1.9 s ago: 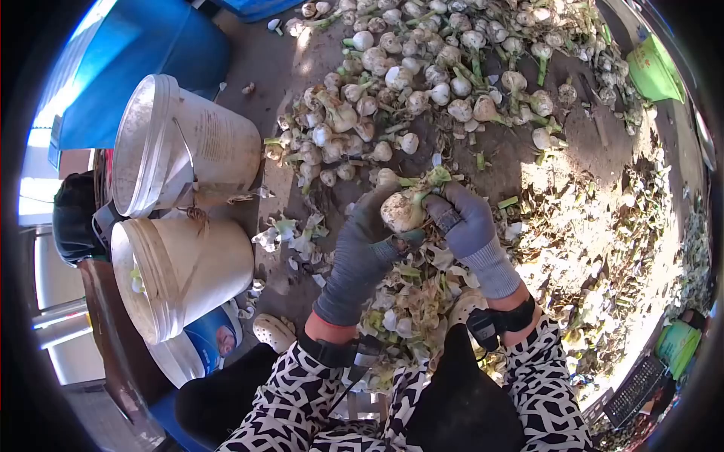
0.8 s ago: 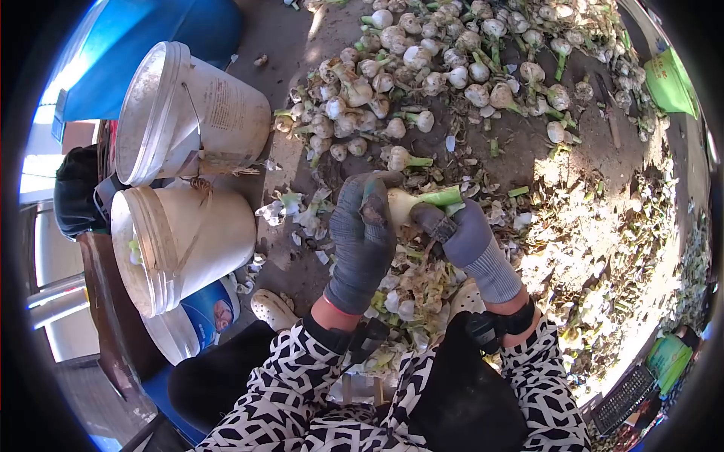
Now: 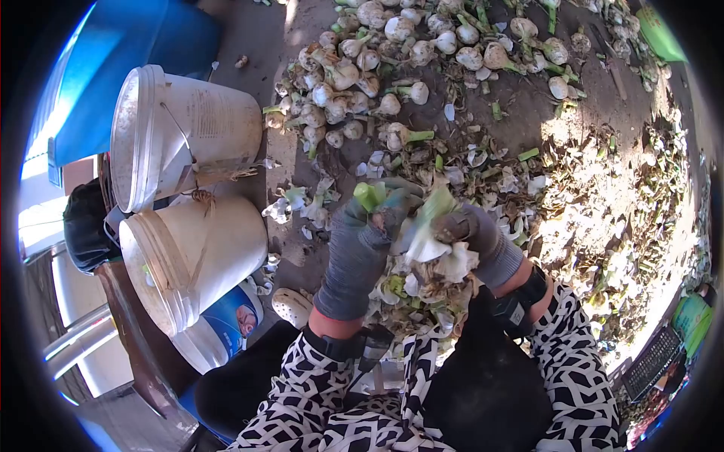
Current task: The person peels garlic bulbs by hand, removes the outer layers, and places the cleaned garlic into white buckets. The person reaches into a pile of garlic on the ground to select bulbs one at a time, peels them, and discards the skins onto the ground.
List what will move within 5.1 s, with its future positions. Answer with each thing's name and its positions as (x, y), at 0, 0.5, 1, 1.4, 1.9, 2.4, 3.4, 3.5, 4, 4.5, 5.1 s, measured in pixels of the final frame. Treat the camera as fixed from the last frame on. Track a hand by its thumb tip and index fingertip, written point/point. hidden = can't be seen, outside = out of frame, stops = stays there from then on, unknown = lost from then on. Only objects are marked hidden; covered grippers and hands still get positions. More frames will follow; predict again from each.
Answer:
garlic bulb with green stem: (385, 215) (381, 209) (372, 216) (376, 217) (283, 187) hidden hidden hidden hidden hidden hidden
garlic bulb with green stem: (396, 137) (396, 137) (396, 137) (396, 137) (396, 137) (392, 139) (393, 212) (385, 240) (375, 211) (307, 190) hidden
left hand: (401, 204)/(405, 185) (355, 173)/(384, 168) (334, 180)/(368, 180) (370, 189)/(384, 164) (244, 190)/(263, 167) (274, 196)/(272, 168) (412, 221)/(395, 177) (406, 206)/(412, 189) (351, 189)/(386, 179) (286, 184)/(308, 151) (124, 275)/(112, 264)
right hand: (447, 234)/(406, 205) (423, 227)/(432, 184) (415, 192)/(415, 172) (440, 190)/(453, 182) (449, 268)/(451, 257) (423, 139)/(418, 129) (435, 211)/(431, 203) (418, 265)/(405, 259) (432, 222)/(390, 212) (419, 299)/(422, 267) (419, 158)/(405, 135)

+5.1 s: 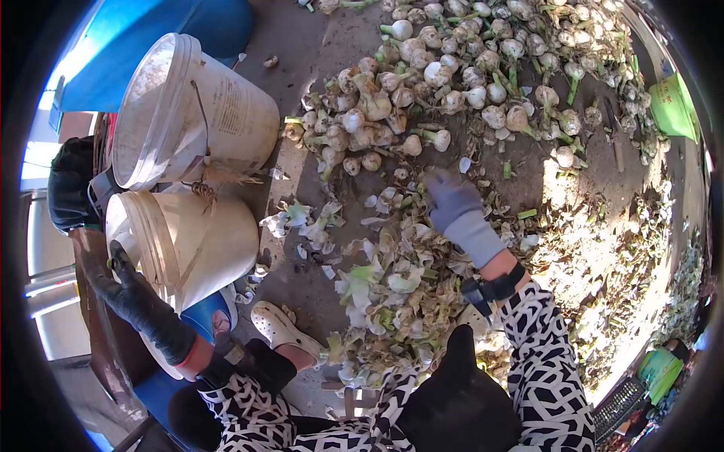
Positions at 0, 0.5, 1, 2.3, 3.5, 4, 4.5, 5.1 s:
white garlic bulb with green stem: (440, 140) (413, 201) (414, 223) (355, 226) hidden hidden hidden hidden
small garlic bulb: (412, 145) (412, 145) (412, 145) (412, 145) (419, 222) (404, 243) (388, 244) (143, 125)
left hand: (113, 258)/(100, 242) (425, 221)/(403, 178) (411, 228)/(418, 202) (335, 207)/(366, 183) (421, 234)/(411, 197) (401, 228)/(410, 217) (373, 223)/(394, 211) (151, 167)/(193, 131)
right hand: (435, 203)/(426, 179) (429, 203)/(421, 183) (439, 218)/(435, 214) (426, 319)/(423, 314) (421, 213)/(419, 206) (430, 250)/(423, 254) (438, 248)/(416, 252) (397, 220)/(400, 208)

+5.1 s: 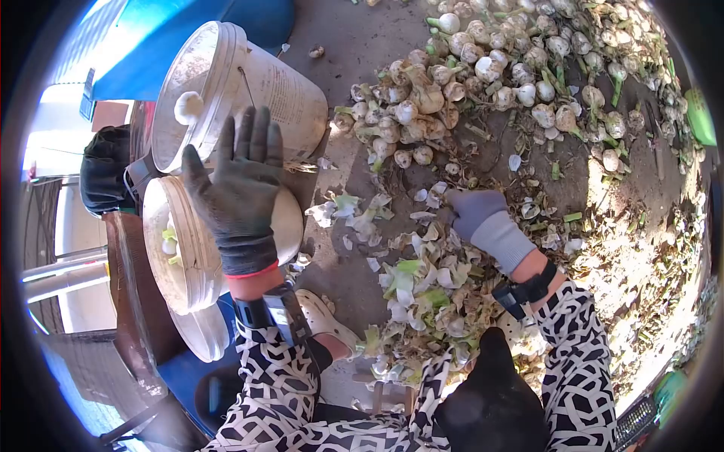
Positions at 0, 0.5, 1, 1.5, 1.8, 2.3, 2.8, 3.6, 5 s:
small garlic bulb: (423, 155) (429, 197) (443, 216) (436, 226) (418, 225) (330, 217) hidden hidden hidden
small garlic bulb: (403, 158) (403, 158) (403, 158) (403, 158) (403, 158) (403, 158) (403, 158) (407, 182) (438, 221)
left hand: (197, 151)/(242, 116) (441, 218)/(423, 178) (454, 234)/(446, 203) (428, 212)/(441, 197) (391, 202)/(423, 202) (310, 203)/(322, 201) (388, 268)/(390, 242) (393, 211)/(386, 199) (442, 232)/(432, 205)
right hand: (448, 216)/(452, 204) (452, 191)/(444, 187) (472, 221)/(465, 212) (460, 242)/(445, 246) (466, 275)/(455, 275) (456, 273)/(455, 262) (395, 238)/(393, 226) (415, 187)/(418, 170) (462, 217)/(459, 220)

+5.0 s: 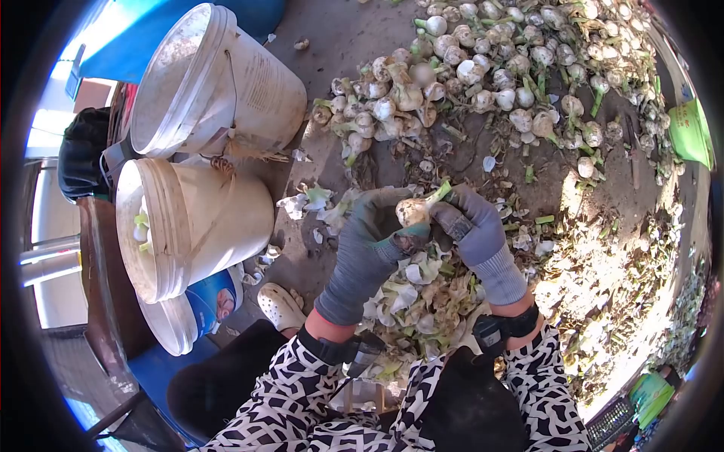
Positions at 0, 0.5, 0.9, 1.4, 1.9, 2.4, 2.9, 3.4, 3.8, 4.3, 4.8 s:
small garlic bulb: (412, 212) (404, 226) (411, 235) (418, 239) (383, 234) (356, 229) (146, 100) hidden hidden hidden hidden
garlic bulb with thin stem: hidden hidden hidden hidden hidden hidden hidden (382, 182) (418, 212) (400, 226) (408, 236)
left hand: (416, 222)/(406, 197) (399, 201)/(399, 194) (402, 232)/(413, 212) (389, 234)/(416, 218) (353, 209)/(386, 186) (331, 213)/(354, 186) (216, 154)/(252, 129) (386, 187)/(385, 168) (432, 233)/(417, 183) (401, 234)/(395, 187) (406, 238)/(410, 216)
right hand: (436, 210)/(433, 212) (433, 231)/(419, 231) (453, 216)/(438, 222) (493, 242)/(475, 243) (442, 295)/(444, 278) (416, 252)/(421, 242) (393, 138)/(411, 110) (396, 200)/(406, 164) (429, 196)/(428, 195) (425, 235)/(414, 227) (441, 225)/(419, 220)

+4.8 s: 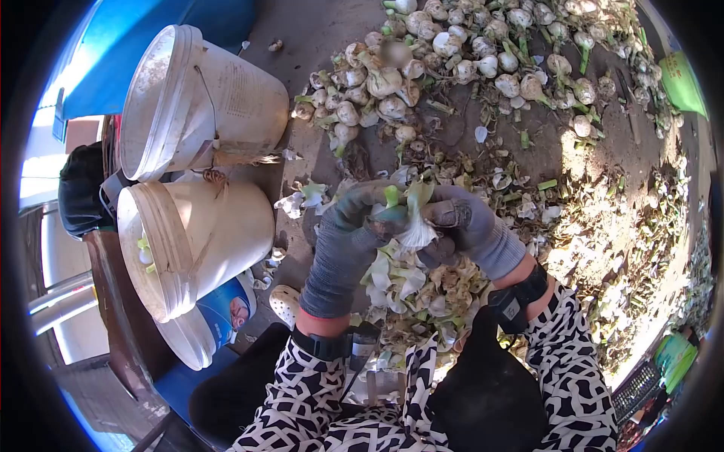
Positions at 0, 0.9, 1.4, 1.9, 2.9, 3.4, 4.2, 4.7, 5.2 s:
garlic bulb with thin stem: (396, 218) (353, 201) (122, 115) hidden hidden hidden hidden hidden hidden
small garlic bulb: (405, 133) (405, 133) (405, 133) (399, 178) (407, 199) (411, 219) (340, 185) (128, 124) hidden
garlic bulb with green stem: (393, 107) (393, 107) (393, 107) (393, 107) (393, 107) (393, 107) (393, 107) (388, 107) (390, 177)
left hand: (391, 221)/(396, 197) (325, 189)/(347, 178) (149, 162)/(187, 121) (405, 197)/(381, 161) (408, 212)/(408, 198) (406, 207)/(411, 192) (310, 173)/(334, 152) (160, 156)/(201, 127) (405, 196)/(391, 162)
right hand: (430, 202)/(407, 201) (401, 321)/(394, 320) (417, 169)/(410, 159) (418, 151)/(406, 152) (438, 190)/(428, 197) (437, 215)/(407, 208) (400, 254)/(406, 239) (405, 132)/(401, 111) (425, 186)/(422, 159)

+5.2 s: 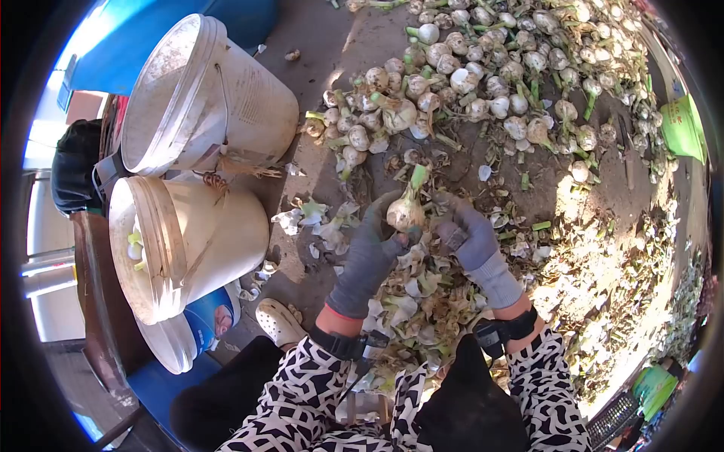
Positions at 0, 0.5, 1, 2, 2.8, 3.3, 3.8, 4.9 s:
garlic bulb with green stem: (405, 214) (430, 247) (439, 264) (124, 228) (124, 228) (124, 228) (124, 228) hidden
large garlic bulb with thick stem: hidden hidden hidden hidden (431, 231) (419, 247) (337, 220) hidden
garlic bulb with green stem: hidden hidden hidden hidden (470, 174) (470, 174) (470, 174) (419, 222)
left hand: (415, 232)/(402, 195) (417, 257)/(424, 223) (427, 242)/(424, 223) (257, 204)/(296, 176) (423, 234)/(430, 200) (436, 240)/(425, 214) (309, 191)/(354, 165) (430, 237)/(411, 197)
right hand: (433, 223)/(433, 196) (453, 236)/(440, 229) (448, 246)/(423, 236) (414, 137)/(431, 124) (458, 216)/(448, 212) (436, 243)/(421, 241) (518, 348)/(497, 332) (429, 220)/(427, 212)

